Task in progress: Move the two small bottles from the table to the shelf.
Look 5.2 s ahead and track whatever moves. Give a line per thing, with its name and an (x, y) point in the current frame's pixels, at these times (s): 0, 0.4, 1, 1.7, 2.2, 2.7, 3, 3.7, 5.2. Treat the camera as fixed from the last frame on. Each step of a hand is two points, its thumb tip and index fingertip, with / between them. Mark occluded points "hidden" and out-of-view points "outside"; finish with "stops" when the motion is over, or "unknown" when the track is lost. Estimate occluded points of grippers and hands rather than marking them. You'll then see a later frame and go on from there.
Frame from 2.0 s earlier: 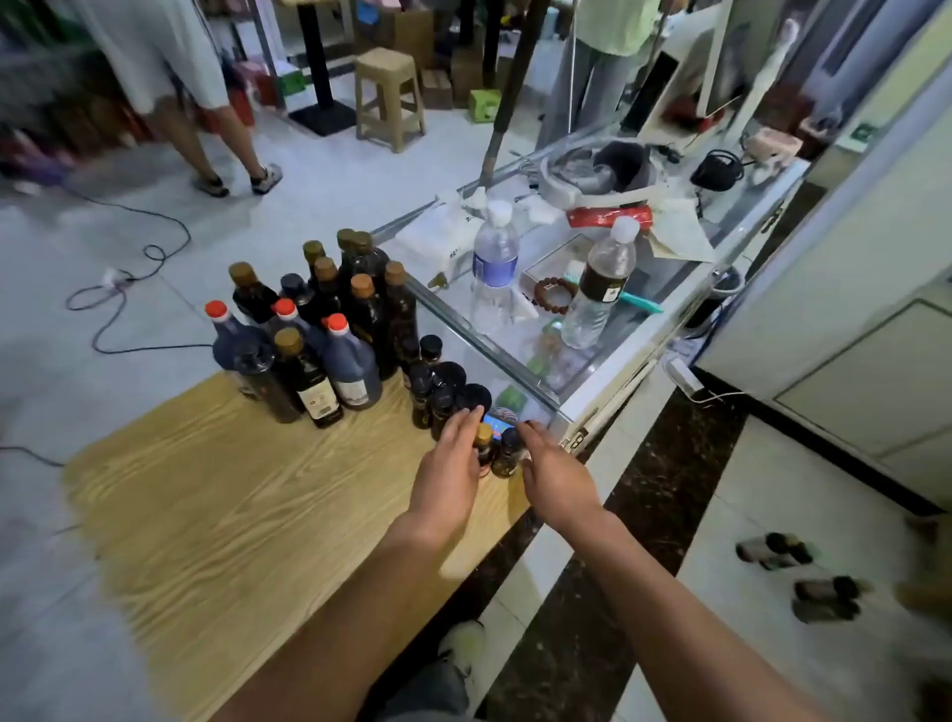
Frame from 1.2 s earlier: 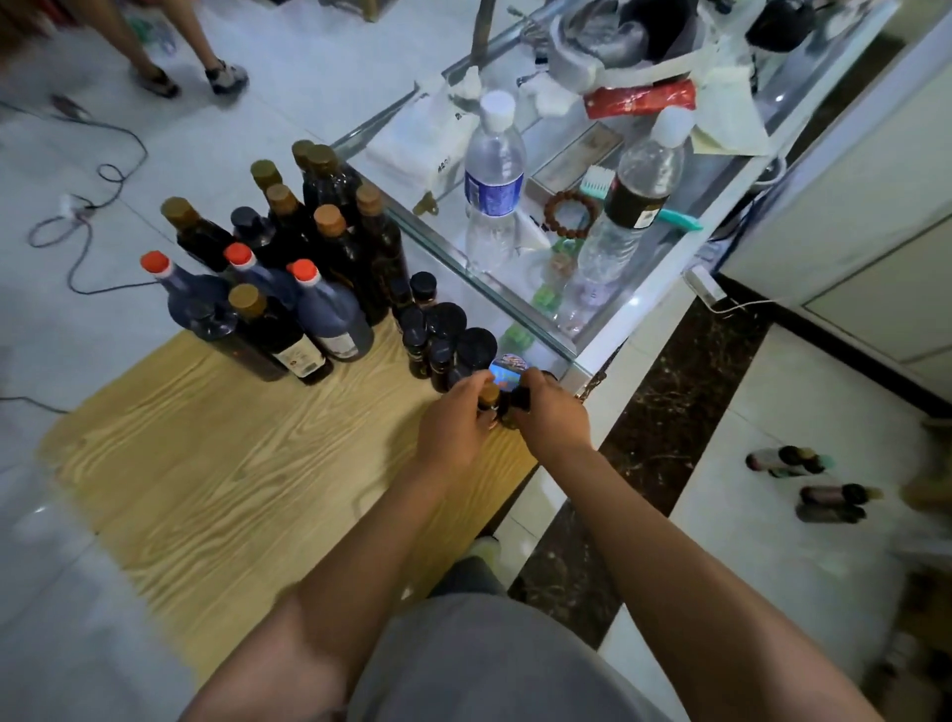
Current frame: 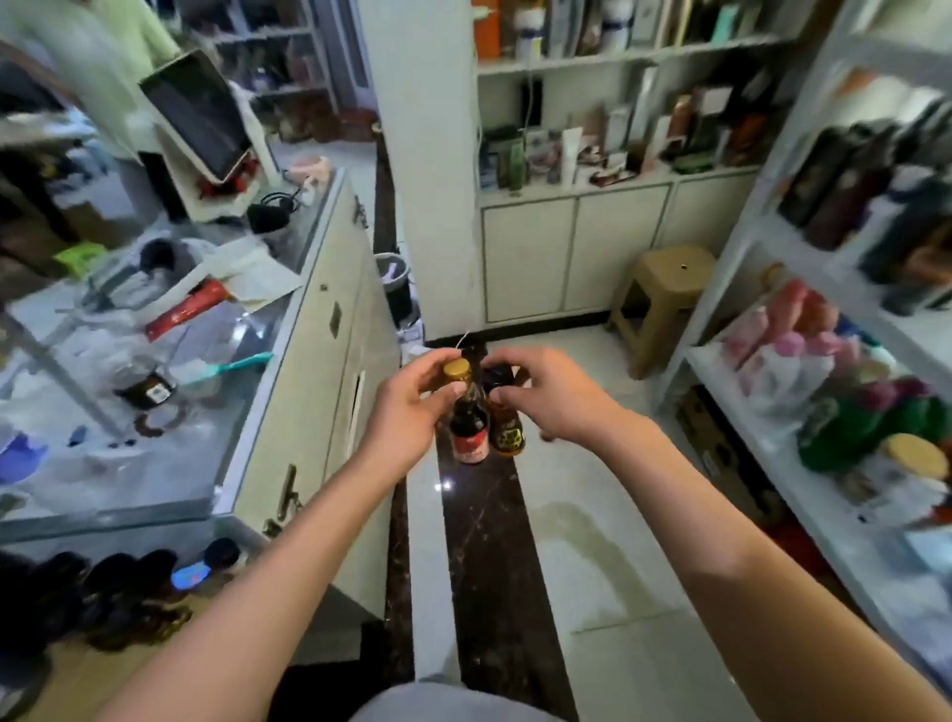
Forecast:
small gold-capped bottle with red label: (467, 415) (807, 333) outside outside outside outside outside outside outside
small black-capped amber oil bottle: (504, 415) (869, 324) outside outside outside outside outside outside outside
left hand: (461, 386)/(465, 351) (822, 276)/(834, 247) outside outside outside outside outside outside outside
right hand: (497, 391)/(483, 368) (872, 292)/(864, 260) outside outside outside outside outside outside outside

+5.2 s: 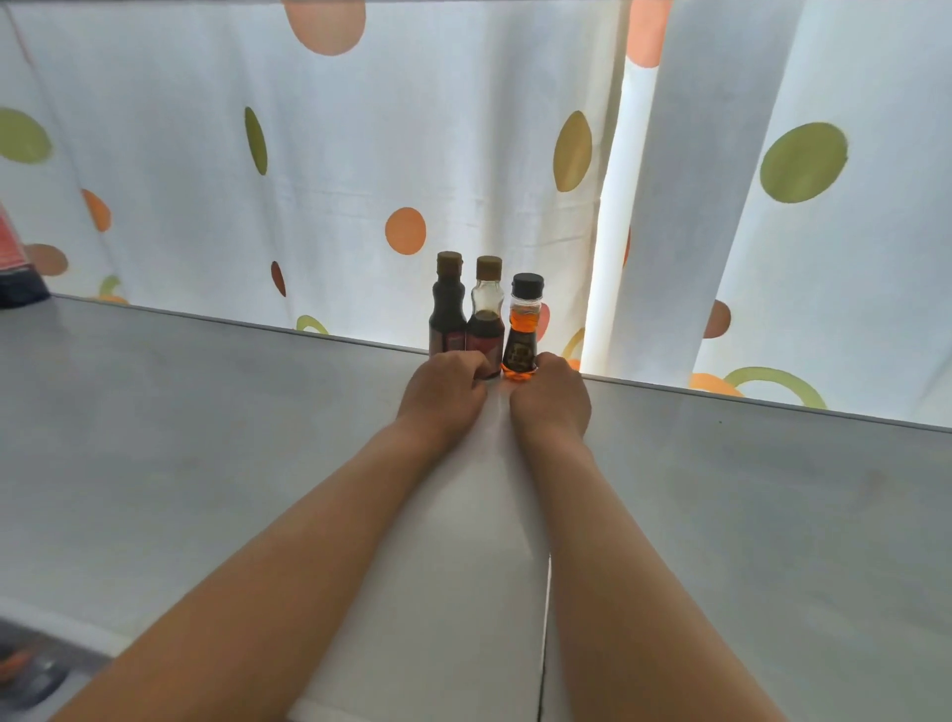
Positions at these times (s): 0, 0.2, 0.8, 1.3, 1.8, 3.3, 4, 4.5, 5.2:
left hand: (472, 382)/(485, 375) (463, 395)/(464, 401) outside/(192, 647) unknown
right hand: (523, 379)/(526, 372) (516, 390)/(521, 375) (328, 646)/(382, 574) unknown

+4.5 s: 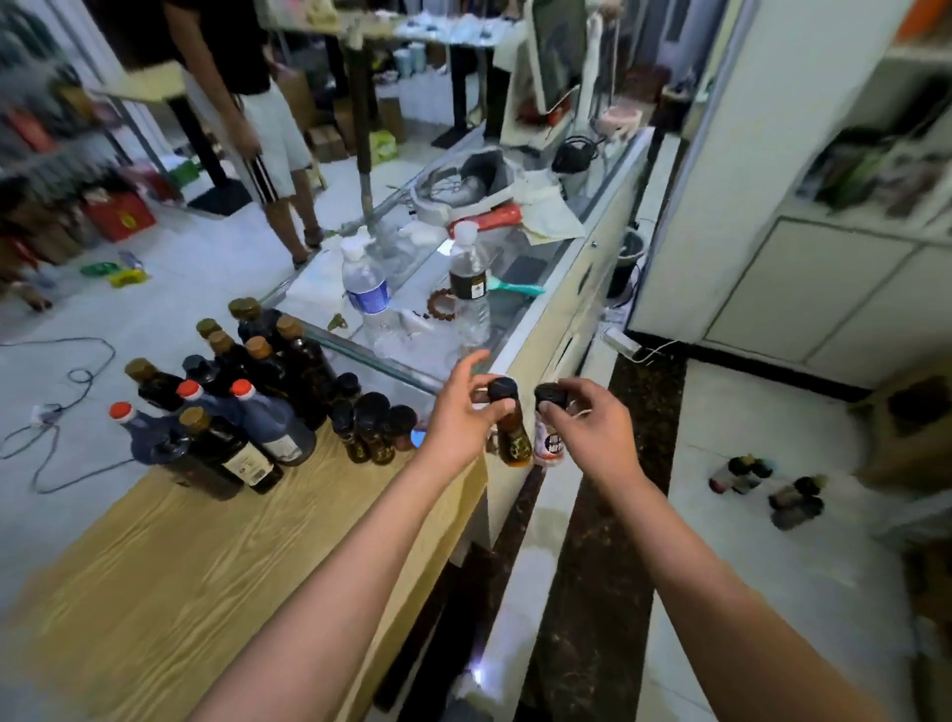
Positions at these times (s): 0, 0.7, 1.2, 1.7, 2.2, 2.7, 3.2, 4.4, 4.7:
small black-capped amber oil bottle: (509, 424) outside hidden hidden hidden hidden hidden hidden hidden
small black-capped shaker with white label: (549, 424) outside hidden hidden hidden hidden hidden hidden hidden
left hand: (511, 406)/(492, 355) outside unknown
right hand: (544, 405)/(553, 385) outside unknown

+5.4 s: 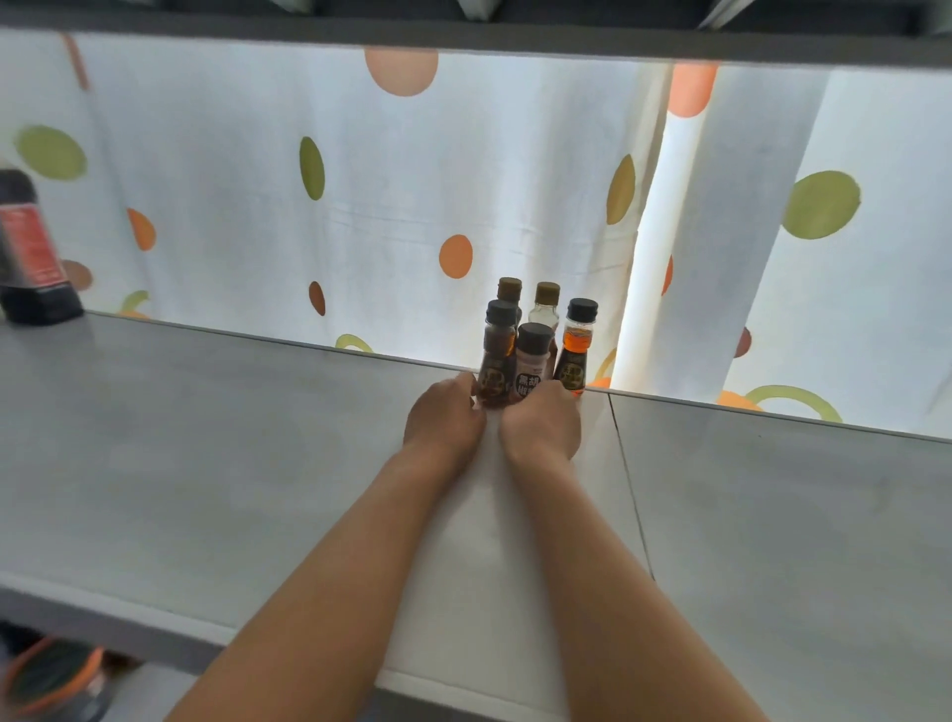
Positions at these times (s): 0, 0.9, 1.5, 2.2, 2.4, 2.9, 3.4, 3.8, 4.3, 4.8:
left hand: (479, 399)/(475, 394) outside unknown
right hand: (521, 403)/(531, 398) outside/(451, 620) unknown

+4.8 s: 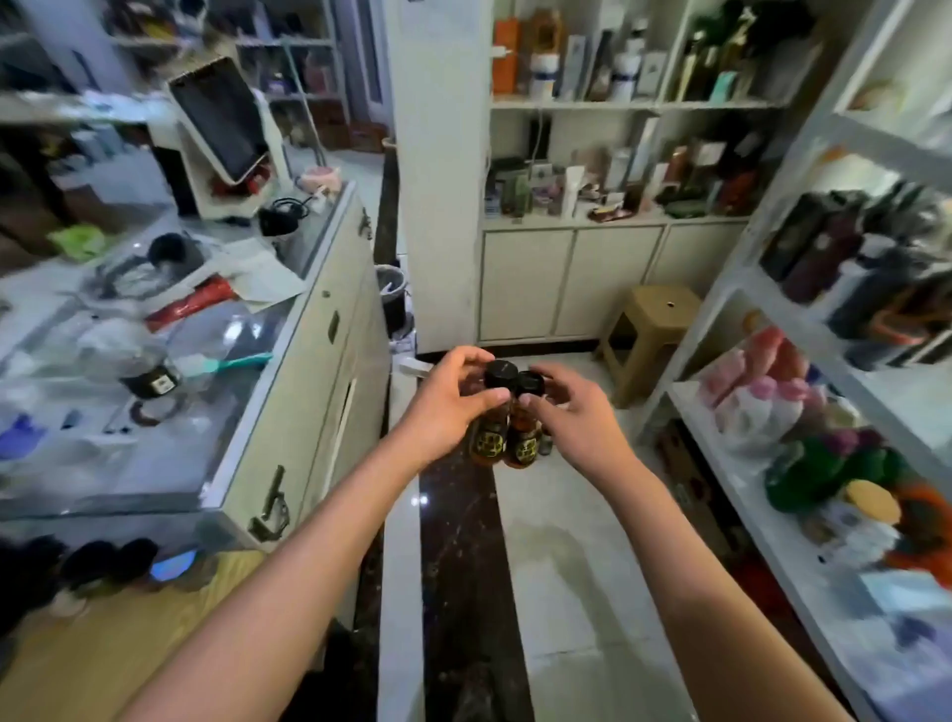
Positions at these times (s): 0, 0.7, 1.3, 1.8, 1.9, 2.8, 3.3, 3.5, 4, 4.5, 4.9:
small black-capped amber oil bottle: (491, 415) outside outside outside outside outside outside outside outside outside outside
small black-capped amber oil bottle: (524, 421) outside outside outside outside outside stops
left hand: (505, 396)/(494, 363) outside outside outside outside outside outside outside outside outside outside
right hand: (522, 397)/(523, 370) outside outside outside outside outside outside outside outside outside outside

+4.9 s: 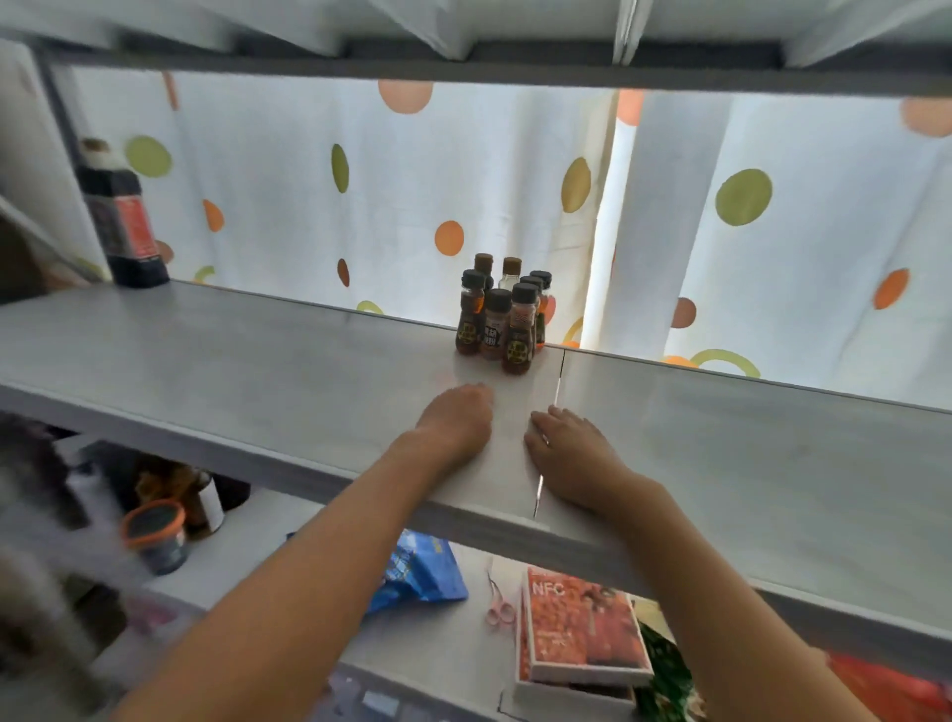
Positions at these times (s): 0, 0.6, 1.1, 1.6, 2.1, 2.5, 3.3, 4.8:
left hand: (477, 402)/(482, 410) (400, 689)/(375, 589) unknown
right hand: (530, 431)/(533, 429) (476, 672)/(447, 588) unknown

